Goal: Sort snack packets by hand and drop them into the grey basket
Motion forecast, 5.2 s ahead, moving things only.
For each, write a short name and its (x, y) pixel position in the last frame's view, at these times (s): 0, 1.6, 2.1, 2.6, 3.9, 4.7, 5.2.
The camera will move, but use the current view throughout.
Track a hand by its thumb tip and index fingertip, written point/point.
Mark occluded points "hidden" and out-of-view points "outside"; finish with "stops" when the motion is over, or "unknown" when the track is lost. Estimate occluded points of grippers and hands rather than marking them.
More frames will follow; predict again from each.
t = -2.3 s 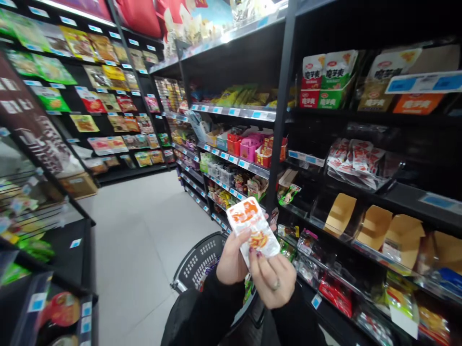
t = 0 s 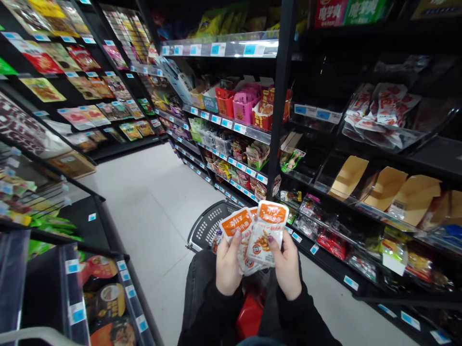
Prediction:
stack of orange and white snack packets: (256, 237) (257, 242) (251, 247) (262, 253) (251, 243) (256, 246) (260, 238)
left hand: (241, 230)/(242, 226) (251, 240)/(248, 231) (247, 239)/(243, 231) (257, 242)/(255, 233) (246, 237)/(233, 217) (256, 242)/(245, 226) (251, 239)/(241, 214)
right hand: (272, 236)/(268, 230) (277, 239)/(276, 241) (278, 241)/(274, 252) unknown

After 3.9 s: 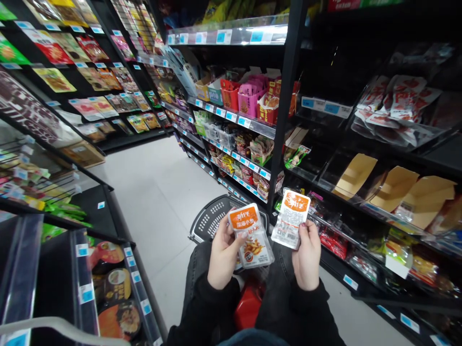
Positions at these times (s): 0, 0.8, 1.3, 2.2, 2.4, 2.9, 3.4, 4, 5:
stack of orange and white snack packets: (250, 236) (255, 240) (259, 232) (247, 229) (251, 236) (257, 247) (199, 238) (224, 243) (225, 238)
left hand: (246, 231)/(233, 210) (255, 235)/(245, 219) (251, 232)/(241, 207) (251, 233)/(251, 230) (255, 233)/(255, 228) (261, 239)/(257, 229) (205, 231)/(181, 209) (229, 236)/(209, 218) (226, 230)/(219, 219)
right hand: (300, 224)/(300, 223) (264, 239)/(270, 232) (284, 235)/(288, 237) (252, 257)/(248, 248) (263, 247)/(262, 240) (266, 238)/(271, 235) (269, 226)/(271, 230) (238, 249)/(239, 237) (279, 229)/(276, 232)

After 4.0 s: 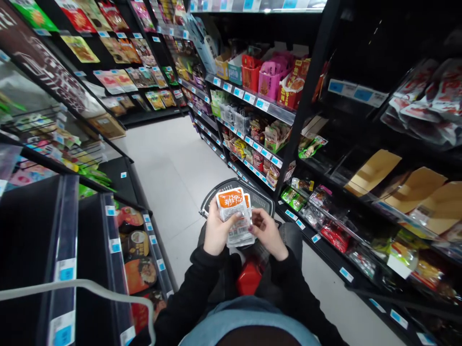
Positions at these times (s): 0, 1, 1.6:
stack of orange and white snack packets: (235, 217) (237, 213) (246, 216)
left hand: (241, 212)/(222, 194) (240, 205)/(233, 195) (246, 209)/(244, 199)
right hand: (248, 224)/(249, 214) (289, 212)/(284, 215) (287, 212)/(283, 216)

